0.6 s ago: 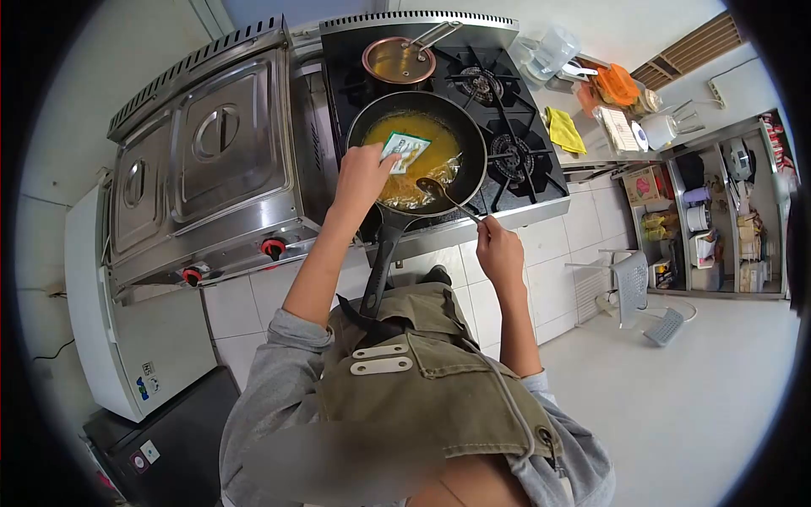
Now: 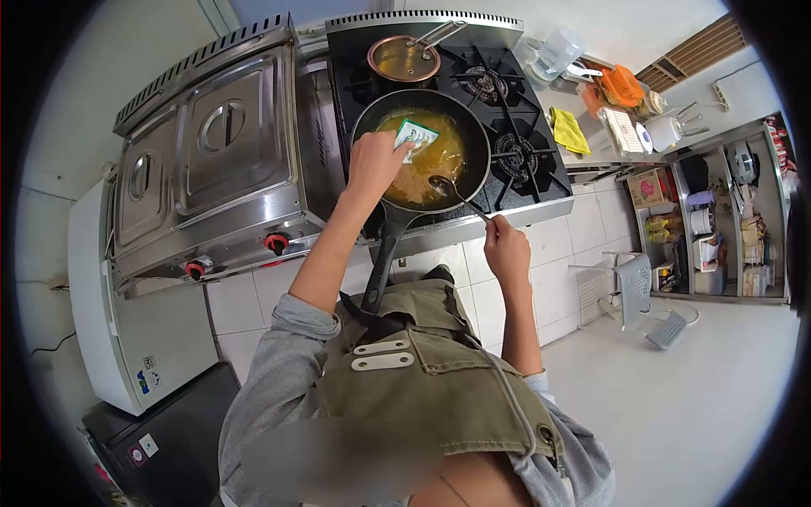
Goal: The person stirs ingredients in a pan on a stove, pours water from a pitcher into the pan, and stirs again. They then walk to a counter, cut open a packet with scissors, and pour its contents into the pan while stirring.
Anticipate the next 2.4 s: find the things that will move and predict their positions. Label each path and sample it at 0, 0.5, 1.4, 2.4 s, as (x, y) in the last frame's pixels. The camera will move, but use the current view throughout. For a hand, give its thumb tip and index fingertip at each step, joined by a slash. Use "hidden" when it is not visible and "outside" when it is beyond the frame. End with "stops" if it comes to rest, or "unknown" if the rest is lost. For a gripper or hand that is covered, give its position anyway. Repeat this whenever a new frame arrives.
green and white seasoning packet: (414, 139) (416, 142) (411, 136) (344, 217)
metal spoon: (464, 200) (467, 201) (466, 201) (448, 130)
left hand: (416, 145)/(395, 145) (419, 147)/(398, 146) (399, 150)/(388, 141) (340, 240)/(344, 232)
right hand: (491, 223)/(493, 230) (496, 223)/(496, 231) (495, 223)/(496, 231) (477, 136)/(483, 140)

